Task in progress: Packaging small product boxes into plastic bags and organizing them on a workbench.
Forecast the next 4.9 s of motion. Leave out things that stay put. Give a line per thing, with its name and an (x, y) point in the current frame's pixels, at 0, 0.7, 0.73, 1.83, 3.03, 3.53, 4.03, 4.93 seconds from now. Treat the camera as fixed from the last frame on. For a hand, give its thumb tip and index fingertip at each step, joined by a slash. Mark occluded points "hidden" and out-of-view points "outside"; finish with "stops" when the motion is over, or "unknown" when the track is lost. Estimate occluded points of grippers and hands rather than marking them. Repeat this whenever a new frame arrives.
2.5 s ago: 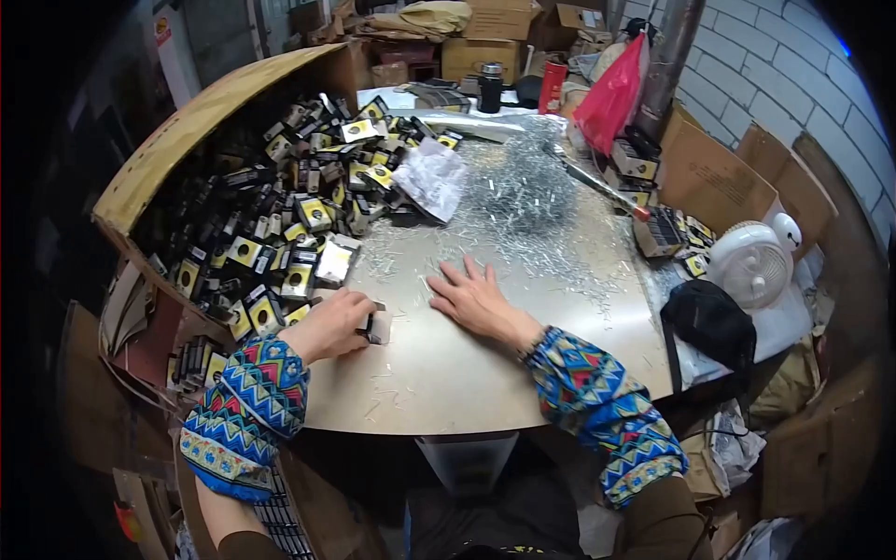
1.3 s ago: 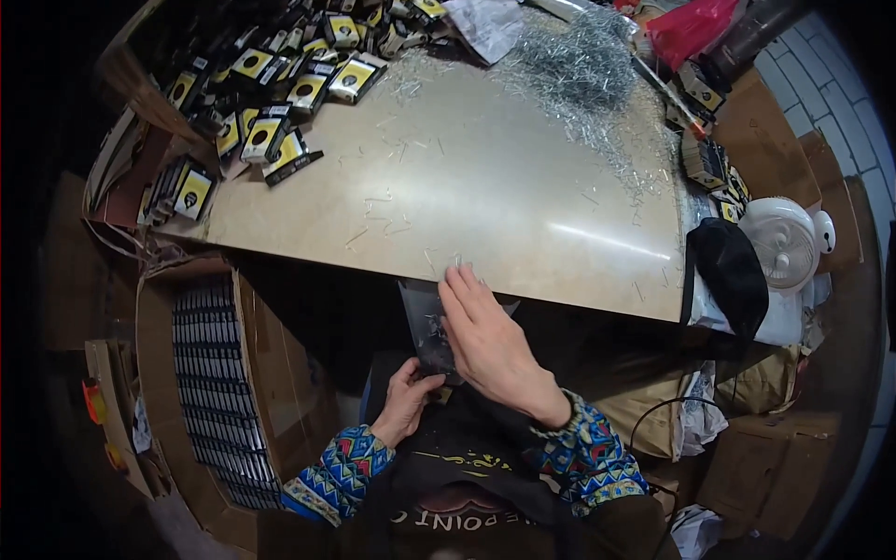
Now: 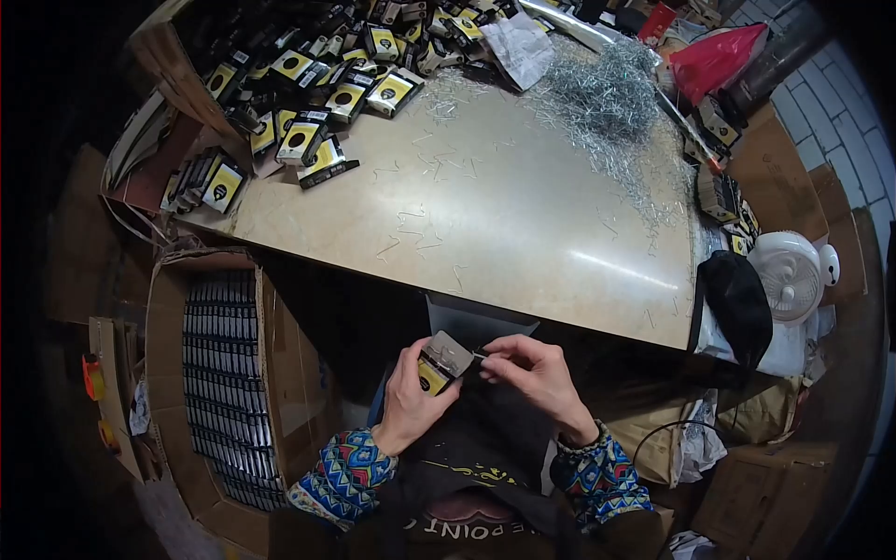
small black and yellow box: (441, 367) (450, 350) (449, 349) (444, 339) (229, 185) stops
small black and yellow box: (301, 139) (301, 139) (301, 139) (301, 139) (365, 173) (379, 363) (450, 403) (440, 393)
left hand: (456, 387)/(429, 338) (464, 365)/(437, 318) (463, 362)/(436, 316) (456, 348)/(437, 317) (355, 183)/(359, 176) (368, 345)/(375, 325) (450, 388)/(454, 373) (452, 395)/(437, 370)
right hand: (485, 362)/(481, 360) (471, 340)/(474, 331) (469, 340)/(471, 330) (459, 350)/(461, 334) (552, 200)/(560, 179) (524, 224)/(533, 188) (464, 331)/(473, 285) (460, 390)/(457, 379)

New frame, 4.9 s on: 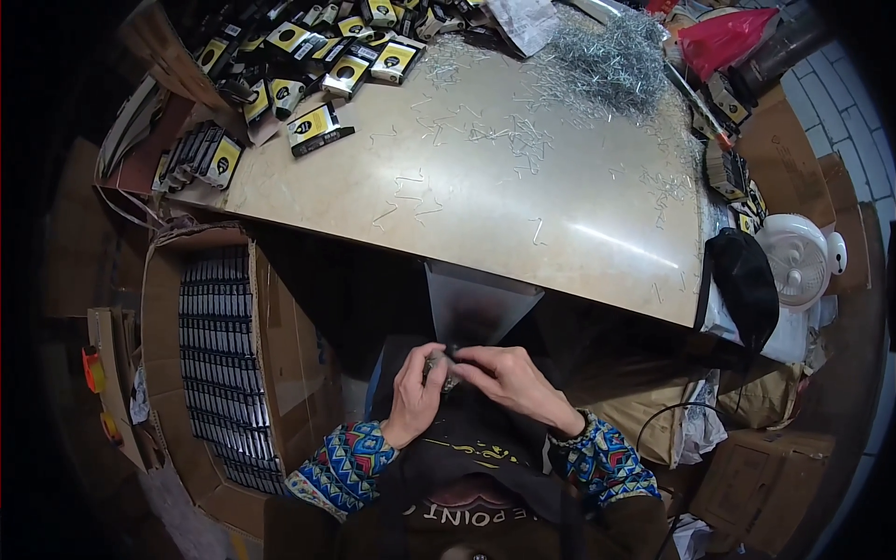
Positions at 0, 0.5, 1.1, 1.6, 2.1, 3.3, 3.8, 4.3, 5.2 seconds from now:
small black and yellow box: (440, 368) (453, 342) (455, 337) (452, 331) (438, 314) (236, 156) stops
small black and yellow box: (316, 129) (316, 129) (316, 129) (316, 129) (316, 129) (378, 325) (450, 375) (452, 383) (427, 363)
left hand: (452, 371)/(437, 344) (472, 360)/(439, 305) (472, 346)/(445, 307) (468, 341)/(445, 305) (455, 329)/(431, 292) (356, 298)/(374, 288) (449, 357)/(451, 344) (447, 366)/(447, 354) (445, 374)/(409, 326)
right hand: (461, 365)/(457, 354) (475, 327)/(487, 311) (470, 342)/(473, 325) (466, 333)/(466, 315) (465, 321)/(462, 307) (533, 144)/(532, 124) (426, 216)/(425, 172) (443, 285)/(445, 250) (459, 378)/(456, 357)

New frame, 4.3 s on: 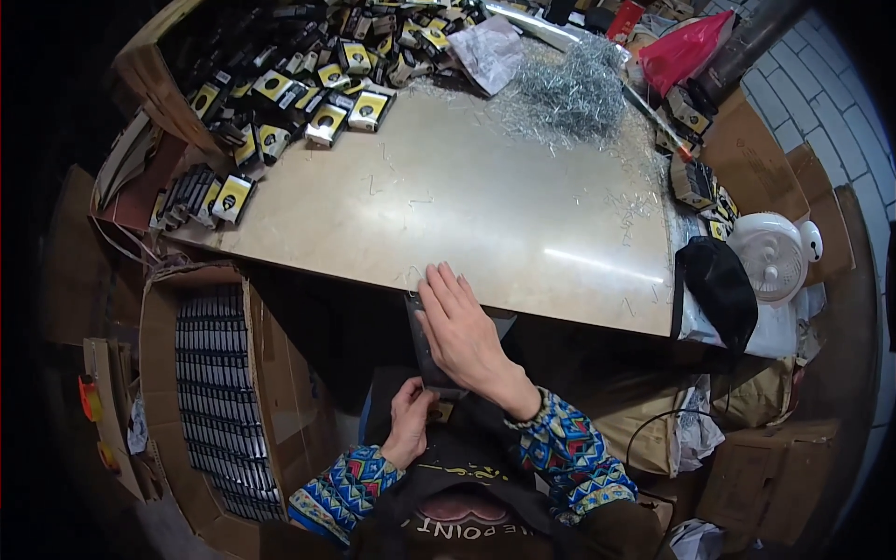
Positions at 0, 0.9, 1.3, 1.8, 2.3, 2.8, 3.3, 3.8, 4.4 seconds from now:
small black and yellow box: (440, 407) (413, 387) (424, 369) (437, 367) (434, 359) (436, 358) (440, 347) (242, 211) (242, 211)
small black and yellow box: (370, 109) (370, 109) (370, 109) (370, 109) (370, 109) (370, 109) (370, 109) (370, 109) (394, 133)
left hand: (434, 392)/(434, 381) (432, 400)/(395, 355) (454, 386)/(406, 328) (459, 393)/(427, 324) (459, 379)/(416, 324) (453, 369)/(428, 332) (456, 360)/(439, 320) (320, 167)/(306, 141) (391, 157)/(384, 112)
right hand: (422, 314)/(423, 282) (443, 401)/(439, 381) (447, 382)/(443, 357) (453, 378)/(454, 330) (449, 369)/(447, 349) (450, 360)/(448, 342) (462, 344)/(458, 331) (529, 256)/(531, 232) (528, 170)/(542, 149)

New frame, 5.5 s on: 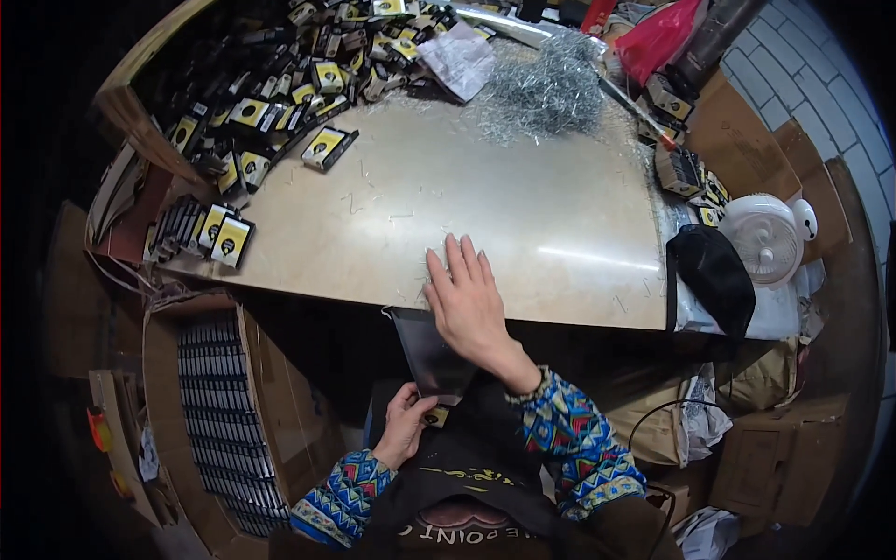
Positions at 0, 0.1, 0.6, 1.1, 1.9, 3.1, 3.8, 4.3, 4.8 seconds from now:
small black and yellow box: (435, 414) (437, 417) (435, 406) (414, 396) (425, 347) (439, 367) (430, 357) (394, 321) (236, 222)
left hand: (434, 399)/(430, 386) (434, 401)/(427, 389) (454, 416)/(423, 384) (432, 401)/(405, 376) (449, 365)/(410, 313) (456, 379)/(430, 319) (449, 368)/(423, 332) (410, 325)/(385, 287) (258, 236)/(219, 204)
right hand: (428, 288)/(431, 253) (426, 318)/(433, 280) (453, 384)/(437, 366) (447, 392)/(442, 378) (456, 325)/(451, 318) (449, 361)/(446, 342) (447, 360)/(445, 340) (447, 327)/(442, 311) (444, 309)/(430, 293)

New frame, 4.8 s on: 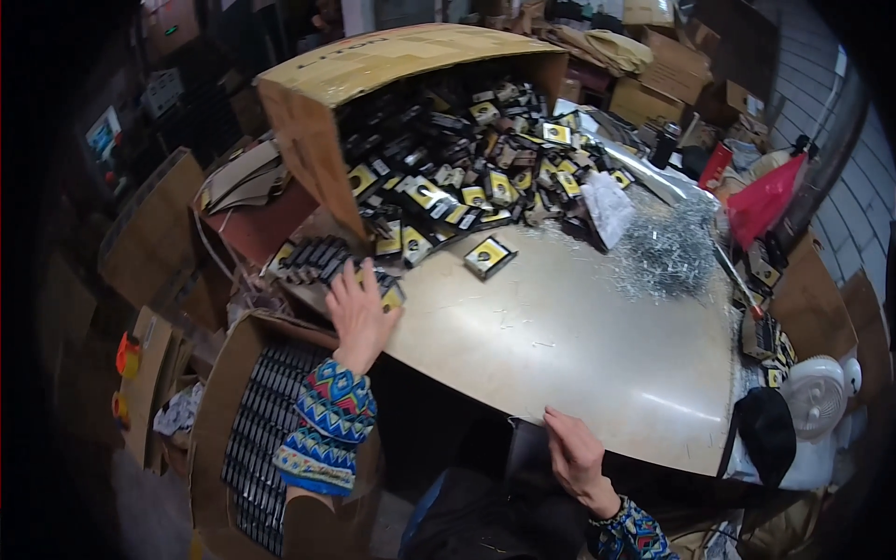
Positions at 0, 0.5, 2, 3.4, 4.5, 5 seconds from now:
small black and yellow box: (489, 256) (493, 259) (504, 511) (504, 487) hidden hidden
left hand: (394, 308)/(367, 264) (492, 281)/(478, 252) (501, 500)/(500, 487) (506, 495)/(495, 462) (415, 385)/(411, 370) (486, 482)/(486, 485)
right hand: (553, 430)/(548, 415) (532, 250)/(536, 238) (515, 445)/(524, 413) (510, 487)/(510, 474) (554, 496)/(558, 486) (566, 491)/(569, 487)

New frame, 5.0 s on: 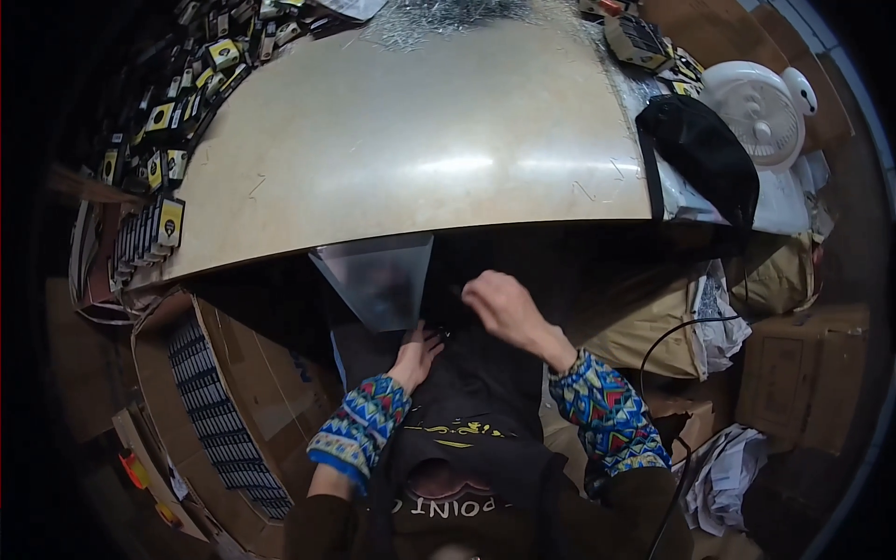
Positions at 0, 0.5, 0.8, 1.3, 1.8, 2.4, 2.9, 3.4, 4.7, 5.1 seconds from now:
crumpled white paper: (353, 6) (353, 6) (353, 6) outside (325, 1) outside (345, 5) (370, 44) (242, 91) (269, 21)
tangled clump of silver pins: (455, 11) (455, 11) (455, 11) (455, 11) (455, 11) outside (443, 40) (460, 45) (369, 51) (393, 3)
left hand: (410, 325)/(418, 326) (428, 327)/(442, 325) (278, 307)/(289, 312) (357, 17)/(350, 29) (305, 22)/(306, 23) (238, 52)/(220, 31) (340, 37)/(352, 20) (372, 72)/(369, 34) (280, 99)/(276, 91) (290, 9)/(290, 2)
right hand: (469, 299)/(471, 293) (443, 346)/(440, 333) (460, 298)/(442, 281) (601, 8)/(607, 17) outside unknown

